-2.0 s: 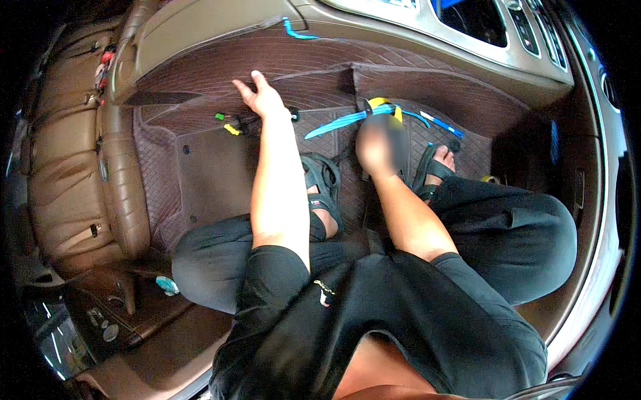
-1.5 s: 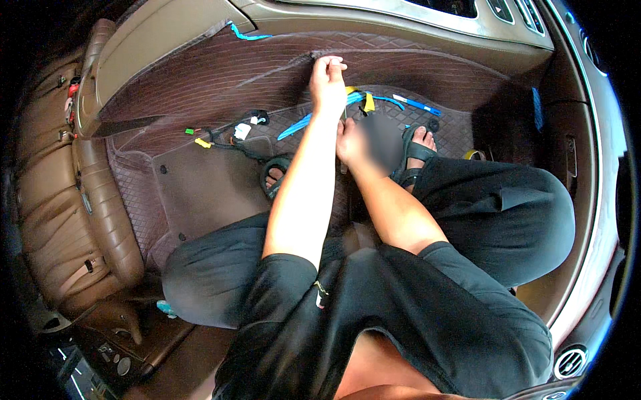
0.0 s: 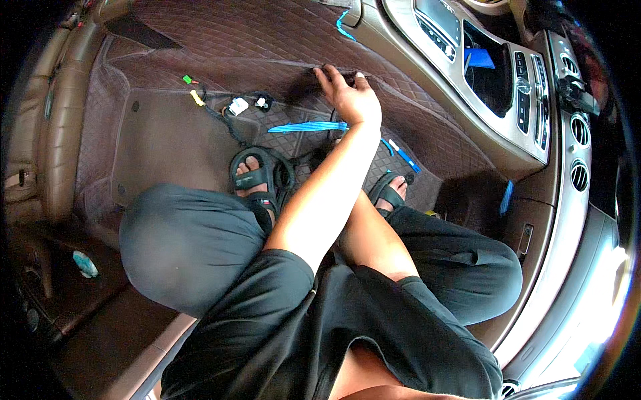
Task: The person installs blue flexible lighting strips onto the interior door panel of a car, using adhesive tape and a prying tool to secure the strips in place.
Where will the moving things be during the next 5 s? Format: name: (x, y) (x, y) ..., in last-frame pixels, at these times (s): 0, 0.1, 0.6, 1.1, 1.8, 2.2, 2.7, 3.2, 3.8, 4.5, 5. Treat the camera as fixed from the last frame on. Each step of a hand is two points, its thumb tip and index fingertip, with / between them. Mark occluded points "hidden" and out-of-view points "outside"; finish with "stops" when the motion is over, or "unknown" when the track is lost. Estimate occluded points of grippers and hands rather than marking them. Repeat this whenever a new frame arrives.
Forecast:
flat metal pry tool: hidden hidden (348, 135) (339, 135) (333, 135) (335, 132) (334, 136) (338, 128) (303, 145) (288, 154) (288, 154)
brown quilted floor mat with side flap: (255, 42) (253, 43) (252, 46) (243, 35) (238, 34) (233, 37) (226, 25) (226, 25) (226, 25) (226, 25) (234, 84)
left hand: (359, 75)/(325, 64) (359, 76)/(329, 63) (311, 55)/(302, 62) (310, 57)/(296, 62) (296, 57)/(286, 64) (377, 91)/(379, 91) (321, 78)/(337, 57) unknown
right hand: (331, 148)/(336, 150) (331, 146)/(336, 150) (334, 142)/(336, 152) (334, 138)/(334, 147) (330, 134)/(328, 142) (330, 134)/(326, 143) (326, 136)/(321, 143) (327, 125)/(328, 129) (300, 149)/(306, 137) (334, 54)/(333, 64) (349, 71)/(348, 76)

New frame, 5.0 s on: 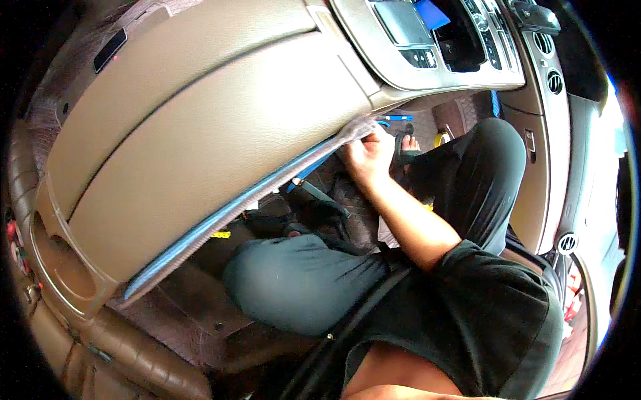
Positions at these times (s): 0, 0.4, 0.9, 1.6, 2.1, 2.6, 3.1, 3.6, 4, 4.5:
blue utility knife: (397, 118) (397, 118) (397, 118) (397, 118) (403, 121) (400, 147) (292, 202) (240, 217) (206, 232) (184, 235)
brown quilted floor mat with side flap: (240, 202) (242, 193) (240, 190) (240, 190) (240, 190) (239, 191) (231, 213) (205, 209) (207, 197) (186, 201)
left hand: (237, 306)/(234, 301) (208, 326)/(206, 323) (280, 339)/(276, 335) (309, 310)/(298, 306) (173, 257)/(140, 266) (216, 218)/(203, 225) (198, 233)/(172, 249) (144, 243)/(129, 274) (141, 241)/(130, 269) (137, 244)/(105, 270)
right hand: (341, 124)/(341, 126) (346, 120)/(348, 125) (338, 178)/(344, 164) (396, 122)/(389, 112) (415, 130)/(411, 119) (430, 145)/(413, 143) (319, 195)/(288, 210) (266, 223)/(242, 222) (233, 246)/(214, 233) (216, 251)/(188, 239)

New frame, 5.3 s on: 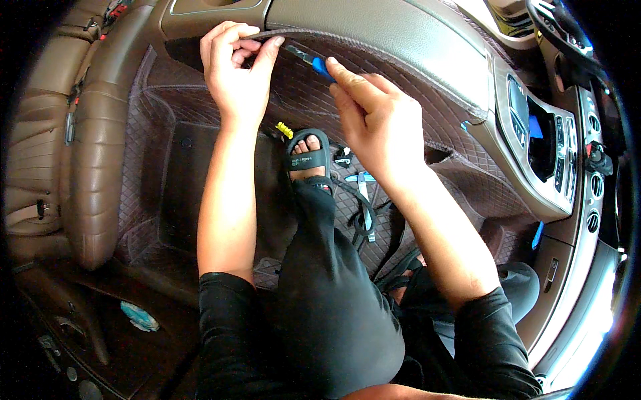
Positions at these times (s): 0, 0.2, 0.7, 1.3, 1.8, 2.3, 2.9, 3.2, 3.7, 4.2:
blue utility knife: (319, 65) (318, 73) (317, 62) (320, 60) (323, 62) (332, 67) (325, 74) (344, 79) (365, 88) (387, 98)
brown quilted floor mat with side flap: (361, 63) (360, 71) (359, 63) (356, 62) (361, 66) (377, 73) (362, 77) (362, 76) (356, 78) (354, 80)
left hand: (279, 41)/(256, 29) (274, 48)/(256, 43) (278, 44)/(256, 36) (280, 43)/(257, 36) (281, 43)/(253, 33) (303, 43)/(328, 16) (286, 59)/(295, 50) (287, 58)/(292, 51) (283, 59)/(291, 51) (275, 60)/(284, 53)
right hand: (336, 91)/(331, 64) (336, 100)/(328, 71) (334, 88)/(329, 61) (336, 87)/(328, 62) (337, 90)/(333, 65) (348, 97)/(346, 71) (347, 100)/(345, 77) (368, 109)/(365, 82) (387, 120)/(385, 91) (408, 135)/(409, 103)

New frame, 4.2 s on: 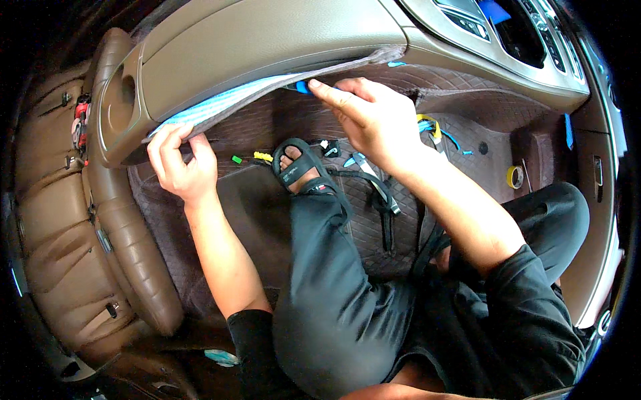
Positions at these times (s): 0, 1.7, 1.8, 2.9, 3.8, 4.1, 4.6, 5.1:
blue utility knife: (302, 88) (364, 80) (366, 80) (396, 89) (362, 84) (408, 86) (370, 111) (334, 103)
brown quilted floor mat with side flap: (260, 96) (289, 88) (290, 87) (331, 81) (268, 113) (264, 116) (306, 114) (326, 110)
left hand: (191, 129)/(186, 126) (252, 94)/(250, 93) (252, 94)/(249, 92) (339, 82)/(350, 48) (337, 93)/(355, 84) (336, 94)/(355, 84) (369, 61)/(343, 44) (365, 64)/(343, 48)
right hand: (340, 111)/(311, 86) (391, 106)/(379, 83) (393, 107)/(380, 83) (404, 107)/(405, 86) (367, 94)/(367, 94) (403, 96)/(400, 95) (366, 124)/(359, 117) (335, 120)/(328, 114)

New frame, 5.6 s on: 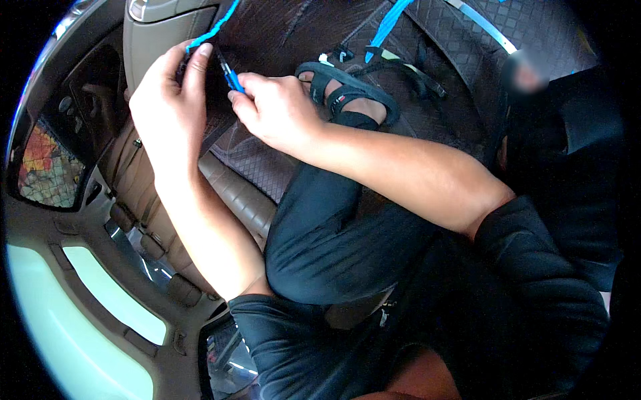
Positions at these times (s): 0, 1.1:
left hand: (205, 47)/(192, 42) (183, 76)/(173, 79)

